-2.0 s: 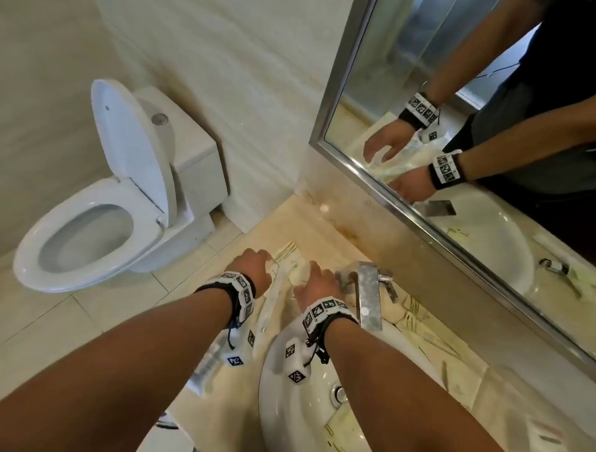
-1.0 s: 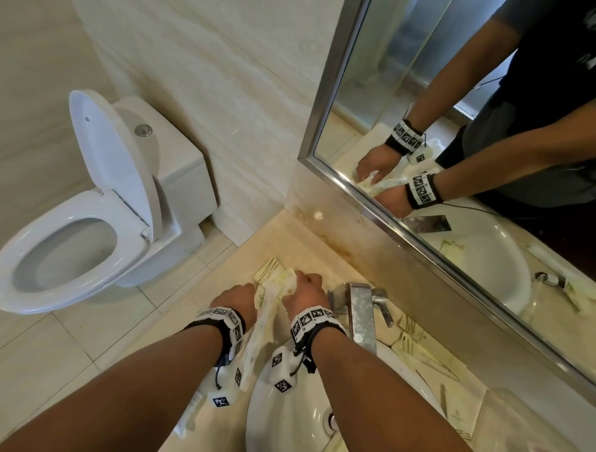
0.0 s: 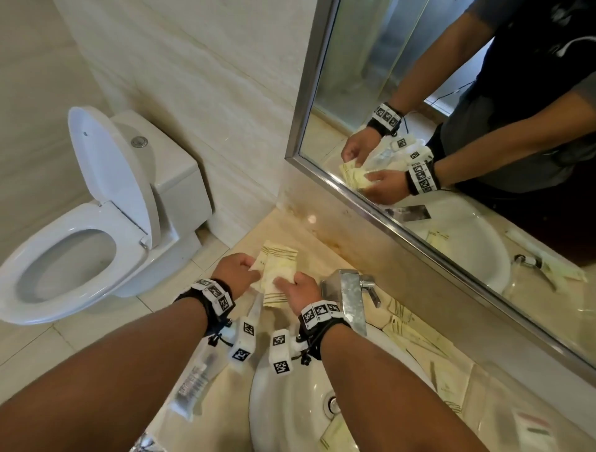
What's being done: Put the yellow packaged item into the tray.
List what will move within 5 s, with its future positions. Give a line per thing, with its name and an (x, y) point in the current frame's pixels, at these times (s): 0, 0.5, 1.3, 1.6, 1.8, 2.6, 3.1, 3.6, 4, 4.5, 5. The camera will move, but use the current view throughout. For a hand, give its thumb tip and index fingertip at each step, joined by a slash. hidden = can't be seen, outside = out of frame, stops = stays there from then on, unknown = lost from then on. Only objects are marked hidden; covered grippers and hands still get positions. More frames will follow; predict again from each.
stack of yellow striped sachets: (277, 272) (275, 290) (278, 309) (276, 308) (277, 304) (285, 306) (279, 304) (305, 324) (371, 377) outside outside
left hand: (259, 273)/(256, 270) (259, 307)/(257, 292) (269, 317)/(266, 294) (269, 309)/(268, 290) (273, 309)/(278, 288) (282, 299)/(270, 305) (273, 312)/(276, 294) (289, 325)/(281, 331) (356, 402)/(369, 342) outside/(475, 435) outside
right hand: (278, 278)/(283, 286) (278, 296)/(282, 292) (290, 318)/(298, 304) (283, 312)/(294, 301) (284, 308)/(292, 296) (289, 312)/(294, 297) (286, 306)/(290, 296) (302, 335)/(316, 326) (364, 387)/(376, 363) outside/(482, 438) outside

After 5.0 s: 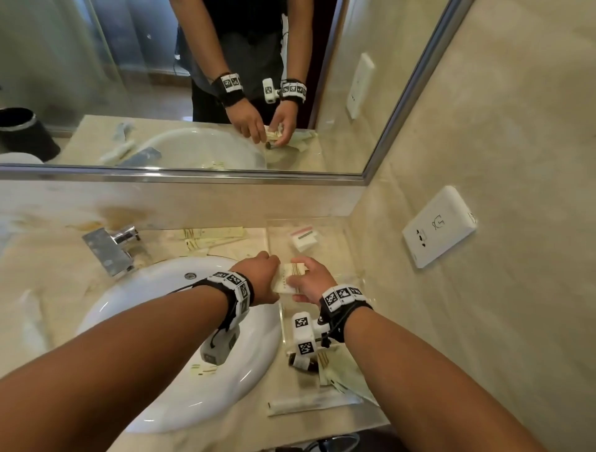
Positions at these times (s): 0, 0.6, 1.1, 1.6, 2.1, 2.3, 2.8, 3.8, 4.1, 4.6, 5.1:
stack of yellow striped sachets: (289, 278) (299, 300) (301, 299) (296, 299) (301, 300) stops
bunch of yellow striped sachets: (337, 367) (337, 367) (337, 367) (337, 367) (337, 367) (337, 367) (330, 369) (332, 365) (334, 365) (326, 364) (325, 367)
left hand: (278, 297)/(273, 267) (276, 320)/(283, 299) (289, 342)/(298, 316) (295, 333)/(296, 313) (292, 314)/(295, 295) (286, 317)/(290, 297) (294, 338)/(304, 320) (312, 363)/(323, 355) (316, 377)/(324, 372) (316, 372)/(317, 372) (315, 364)/(326, 350)
right hand: (289, 280)/(290, 261) (306, 301)/(312, 296) (312, 295)/(320, 289) (312, 307)/(312, 300) (341, 322)/(338, 314) (341, 344)/(337, 337) (331, 381)/(335, 364) (338, 382)/(343, 354) (322, 380)/(345, 350) (323, 378)/(330, 355) (319, 371)/(330, 360)

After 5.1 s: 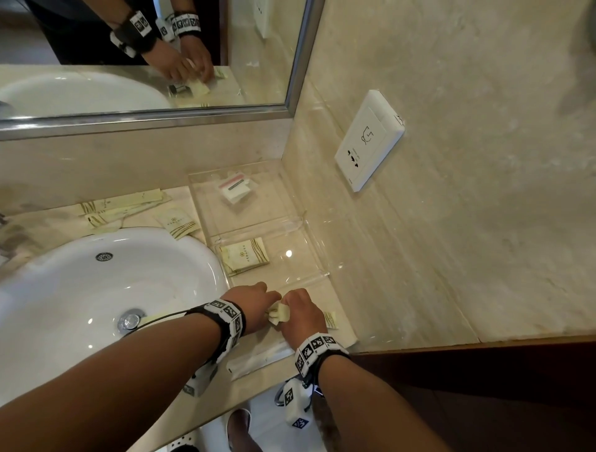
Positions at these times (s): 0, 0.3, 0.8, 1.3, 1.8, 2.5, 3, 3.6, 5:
bunch of yellow striped sachets: (279, 313) (283, 307) (263, 284) (263, 273) (253, 281) (252, 278) (231, 248) (238, 240) (282, 237)
left hand: (269, 313)/(279, 297) (275, 302)/(270, 300) (255, 277)/(246, 284) (248, 272)/(242, 284) (244, 299)/(266, 241) (247, 290)/(259, 227) (236, 270)/(224, 240) (240, 269)/(231, 233) (253, 269)/(258, 258)
right hand: (276, 319)/(284, 305) (280, 311)/(287, 302) (271, 322)/(283, 296) (249, 282)/(266, 258) (248, 266)/(248, 265) (235, 260)/(236, 251) (223, 249)/(228, 223) (233, 252)/(236, 233) (299, 238)/(298, 226)

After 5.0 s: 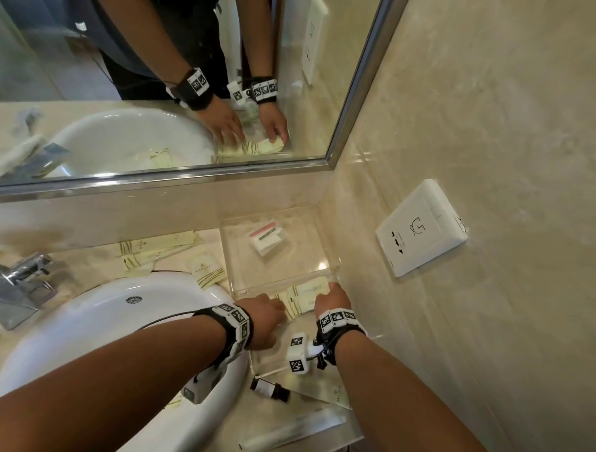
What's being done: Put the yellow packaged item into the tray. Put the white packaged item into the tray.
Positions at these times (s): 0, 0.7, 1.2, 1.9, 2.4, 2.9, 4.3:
bunch of yellow striped sachets: (310, 294) (311, 295) (298, 298) (317, 297) stops
small yellow striped sachet: (206, 270) (206, 270) (206, 270) (206, 270) (186, 281) (194, 258) (228, 249)
white packet with red stripe: (266, 238) (266, 238) (266, 238) (266, 238) (266, 238) (266, 238) (245, 262)
left hand: (275, 336)/(282, 319) (256, 348)/(266, 335) (262, 329)/(273, 313) (180, 284)/(181, 270) (172, 283)/(180, 262) (182, 262)/(178, 263) (204, 262)/(219, 257)
right hand: (327, 297)/(328, 280) (299, 311)/(299, 306) (294, 295)/(292, 287) (198, 278)/(199, 263) (190, 287)/(185, 270) (197, 257)/(194, 252) (260, 249)/(253, 250)

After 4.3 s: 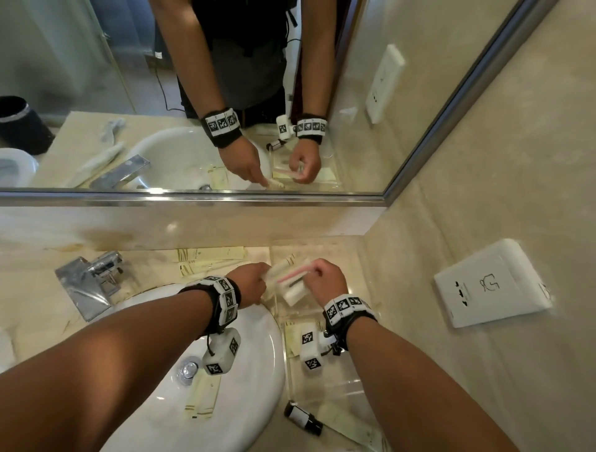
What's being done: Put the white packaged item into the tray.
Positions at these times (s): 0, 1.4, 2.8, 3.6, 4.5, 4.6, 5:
small yellow striped sachet: (278, 271) hidden hidden (293, 352) hidden hidden hidden
white packet with red stripe: (295, 286) (310, 341) (302, 335) (293, 325) (300, 336) (300, 334) (309, 336)
left hand: (258, 281)/(271, 278) (287, 355)/(296, 331) (278, 364)/(294, 345) (278, 360)/(286, 339) (293, 370)/(296, 358) (291, 368)/(294, 358) (295, 376)/(306, 362)
right hand: (310, 275)/(304, 276) (329, 341)/(333, 343) (315, 334)/(316, 331) (302, 345)/(305, 324) (327, 343)/(315, 347) (322, 341)/(311, 344) (320, 353)/(318, 339)

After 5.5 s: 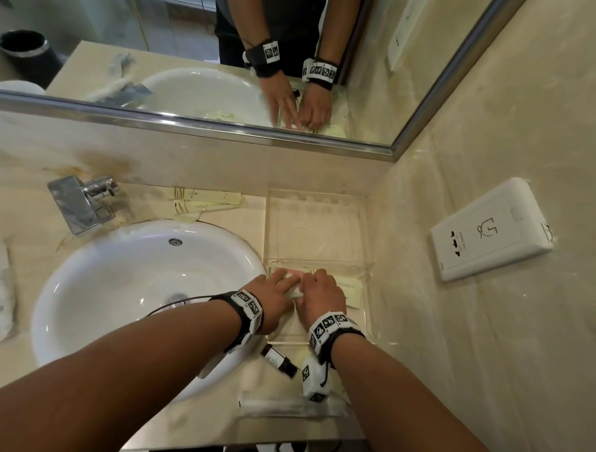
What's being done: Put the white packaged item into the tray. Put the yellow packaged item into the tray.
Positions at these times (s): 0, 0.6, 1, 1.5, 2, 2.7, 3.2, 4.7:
slim yellow striped sachets: hidden (181, 332) (181, 332) (181, 332) (174, 338) (178, 359) (136, 279) (171, 217)
left hand: (277, 317)/(291, 307) (183, 281)/(193, 265) (111, 296)/(123, 286) (124, 282)/(136, 272) (123, 282)/(133, 269) (108, 293)/(119, 278) (138, 289)/(140, 265) (160, 216)/(152, 218)
right hand: (300, 299)/(305, 285) (232, 280)/(236, 267) (197, 298)/(196, 289) (174, 332)/(179, 321) (178, 341)/(169, 321) (186, 364)/(195, 352) (149, 287)/(137, 284) (191, 220)/(193, 223)

